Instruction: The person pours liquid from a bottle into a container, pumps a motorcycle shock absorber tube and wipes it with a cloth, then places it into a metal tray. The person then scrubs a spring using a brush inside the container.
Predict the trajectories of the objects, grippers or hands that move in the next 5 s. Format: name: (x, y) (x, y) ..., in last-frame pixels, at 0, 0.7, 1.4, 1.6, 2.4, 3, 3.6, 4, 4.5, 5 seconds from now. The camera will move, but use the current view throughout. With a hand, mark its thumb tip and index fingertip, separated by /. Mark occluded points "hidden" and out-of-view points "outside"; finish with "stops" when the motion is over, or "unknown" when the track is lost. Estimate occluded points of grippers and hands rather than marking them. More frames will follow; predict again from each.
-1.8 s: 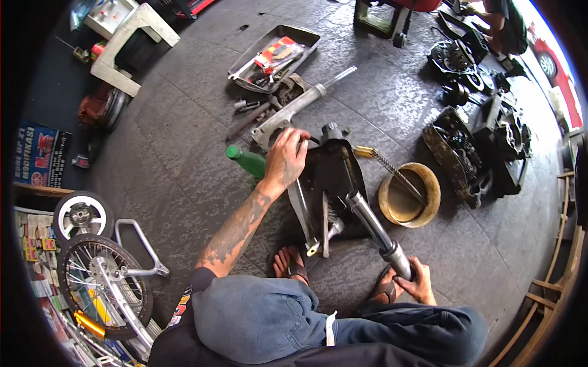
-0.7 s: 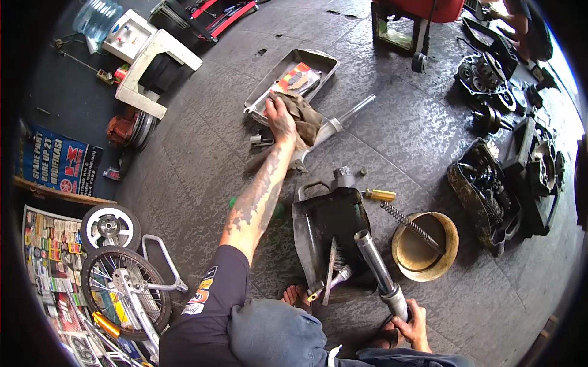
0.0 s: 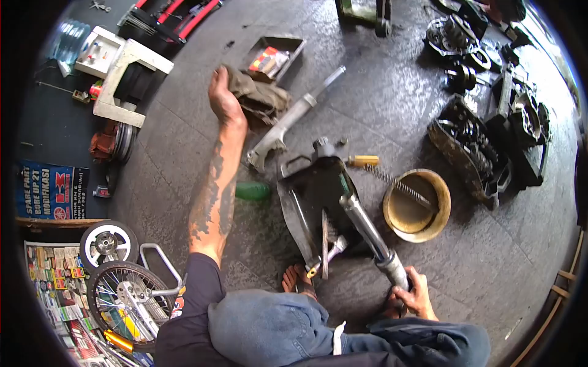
silver shock absorber fork tube: (377, 243) (377, 242) (372, 243) (368, 243) (336, 245) (333, 240) (346, 212) (290, 219) (276, 215) (274, 213)
dirty brown cloth: (257, 95) (278, 91) (267, 99) (273, 108) (299, 212) (282, 199) (304, 206) (329, 304) (309, 345) (310, 356)
left hand: (218, 66)/(230, 62) (253, 63)/(255, 55) (255, 69)/(254, 75) (218, 81)/(244, 77) (272, 158)/(295, 164) (245, 142)/(279, 154) (247, 186)/(269, 163) (295, 238)/(303, 237) (301, 264)/(300, 261) (298, 262)/(290, 263)
right hand: (391, 288)/(400, 271) (392, 288)/(401, 274) (391, 289)/(400, 274) (390, 289)/(399, 272) (355, 278)/(367, 258) (354, 278)/(367, 259) (368, 274)/(379, 255) (350, 283)/(342, 263) (346, 308)/(343, 278) (352, 312)/(342, 291)

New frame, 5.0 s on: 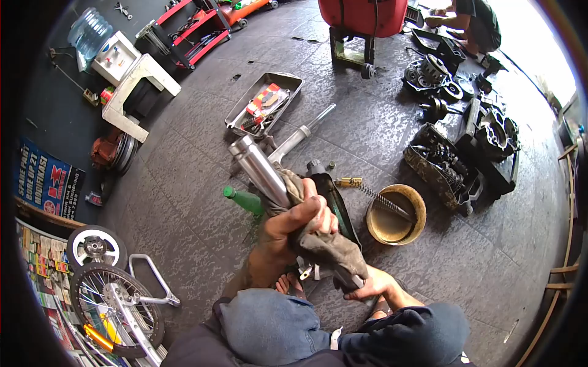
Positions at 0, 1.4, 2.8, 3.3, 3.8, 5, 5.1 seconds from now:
silver shock absorber fork tube: (285, 195) (328, 190) (334, 154) (308, 154) (379, 149) (351, 130) (351, 141)
dirty brown cloth: (326, 246) (252, 146) (356, 244) (331, 217) (378, 226) (363, 242) (371, 253)
left hand: (313, 194)/(305, 203) (195, 120)/(222, 107) (389, 210)/(377, 183) (318, 177)/(339, 153) (413, 228)/(405, 216) (371, 227)/(377, 208) (366, 245)/(380, 224)
right hand: (345, 300)/(335, 281) (362, 272)/(365, 252) (350, 268)/(344, 245) (355, 268)/(351, 252) (383, 242)/(375, 229) (394, 249)/(403, 209) (413, 233)/(392, 195)

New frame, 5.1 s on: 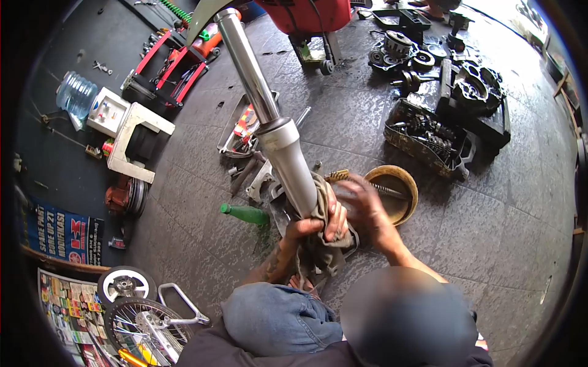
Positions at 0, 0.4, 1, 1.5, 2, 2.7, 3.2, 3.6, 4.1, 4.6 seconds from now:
silver shock absorber fork tube: (280, 139) (315, 137) (271, 186) (285, 175) (292, 176) (232, 207) (227, 245) (244, 235) (221, 260) (229, 243)
dirty brown cloth: (326, 234) (321, 217) (345, 214) (317, 185) (321, 191) (330, 187) (332, 245) (317, 221) (310, 253) (342, 259)
left hand: (316, 226)/(332, 206) (314, 221)/(327, 175) (251, 212)/(296, 174) (247, 189)/(292, 167) (256, 177)/(297, 180) (211, 174)/(253, 206) (185, 197)/(229, 262) (223, 198)/(276, 246) (178, 218)/(235, 279) (176, 192)/(208, 256)
right hand: (373, 208)/(353, 177) (325, 236)/(343, 173) (363, 211)/(364, 199) (291, 203)/(306, 187) (300, 206)/(309, 199) (345, 188)/(334, 173) (319, 274)/(320, 245) (304, 229)/(302, 219) (305, 266)/(295, 234) (340, 278)/(324, 247)

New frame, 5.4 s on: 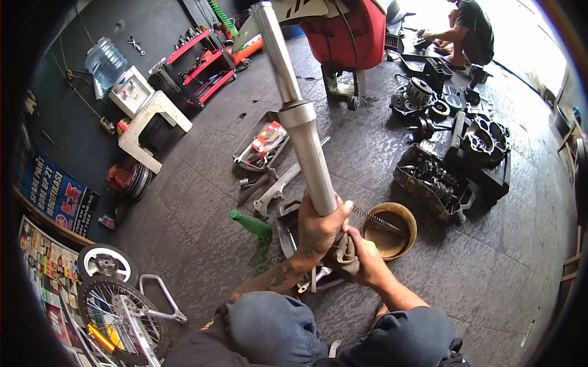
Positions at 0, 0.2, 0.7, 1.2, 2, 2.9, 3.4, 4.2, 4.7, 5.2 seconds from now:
silver shock absorber fork tube: (301, 128) (320, 133) (451, 188) (421, 208) (459, 230) (464, 156) (431, 118) (319, 116) (409, 201) (426, 235)
dirty brown cloth: (343, 254) (393, 211) (387, 230) (408, 232) (450, 243) (380, 227) (385, 221) (339, 220) (345, 264) (384, 235)
left hand: (350, 204)/(335, 192) (346, 207)/(334, 197) (376, 260)/(383, 229) (385, 217)/(393, 188) (372, 271)/(374, 254) (354, 209)/(378, 211) (353, 232)/(362, 204) (347, 207)/(338, 192) (360, 267)/(370, 247) (391, 240)/(394, 206)
right hand: (339, 261)/(343, 228) (406, 213)/(399, 200) (409, 218)/(421, 191) (397, 216)/(417, 195) (496, 208)/(491, 183) (376, 215)/(394, 196) (374, 210)/(390, 197) (376, 222)/(389, 188) (382, 213)/(384, 200) (375, 233)/(382, 219)

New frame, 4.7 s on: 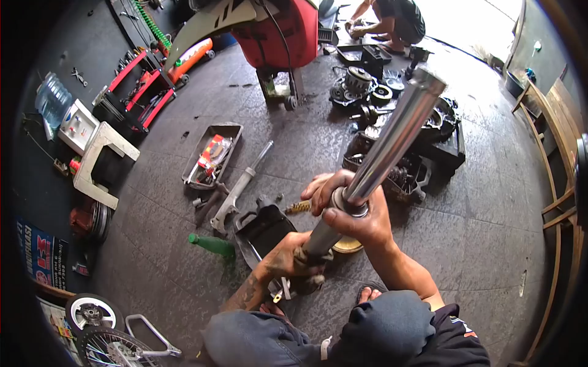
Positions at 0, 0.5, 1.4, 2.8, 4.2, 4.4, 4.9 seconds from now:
silver shock absorber fork tube: (356, 195) (382, 225) (409, 220) (236, 155) (221, 200) (226, 214) (257, 217)
dirty brown cloth: (308, 268) (338, 233) (312, 276) (269, 191) (213, 197) (179, 189) (215, 214)
left hand: (323, 268)/(328, 246) (347, 236)/(342, 202) (326, 284)/(353, 259) (264, 154)/(264, 152) (186, 146)/(184, 124) (141, 145)/(146, 130) (192, 163)/(212, 133)
right hand: (325, 215)/(325, 201) (326, 234)/(330, 219) (445, 186)/(435, 180) (295, 259)/(300, 226) (314, 271)/(309, 248) (324, 271)/(317, 248) (326, 285)/(323, 272)

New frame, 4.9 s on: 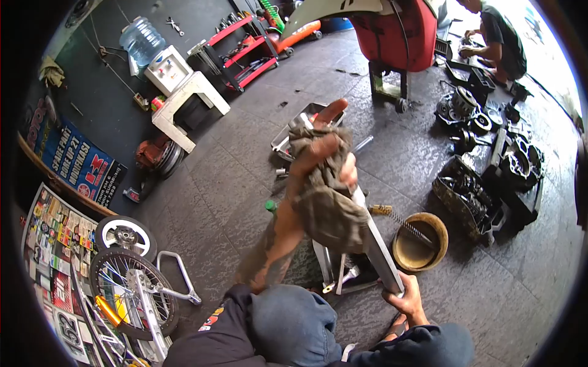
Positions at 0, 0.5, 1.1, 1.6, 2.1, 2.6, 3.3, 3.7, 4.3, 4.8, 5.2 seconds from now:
silver shock absorber fork tube: (358, 209) (349, 217) (332, 221) (354, 207) (352, 220) (361, 200) (356, 223) (384, 233) (416, 250) (398, 275) (338, 252)
dirty brown cloth: (329, 195) (304, 194) (246, 165) (343, 200) (291, 160) (332, 209) (300, 197) (332, 175) (390, 199) (372, 212) (301, 186)
left hand: (325, 137)/(346, 113) (308, 140)/(301, 99) (238, 91)/(256, 66) (357, 159)/(343, 95) (269, 83)/(283, 62) (335, 118)/(335, 91) (282, 96)/(315, 75) (313, 113)/(331, 100) (390, 155)/(394, 129) (380, 166)/(382, 128) (282, 152)/(288, 122)
right hand: (384, 294)/(386, 281) (394, 284)/(397, 265) (388, 298)/(391, 277) (391, 297)/(393, 277) (405, 297)/(410, 277) (400, 297)/(404, 273) (398, 309)/(397, 283) (416, 312)/(421, 290) (407, 294)/(417, 264) (388, 300)/(395, 274) (457, 283)/(444, 296)

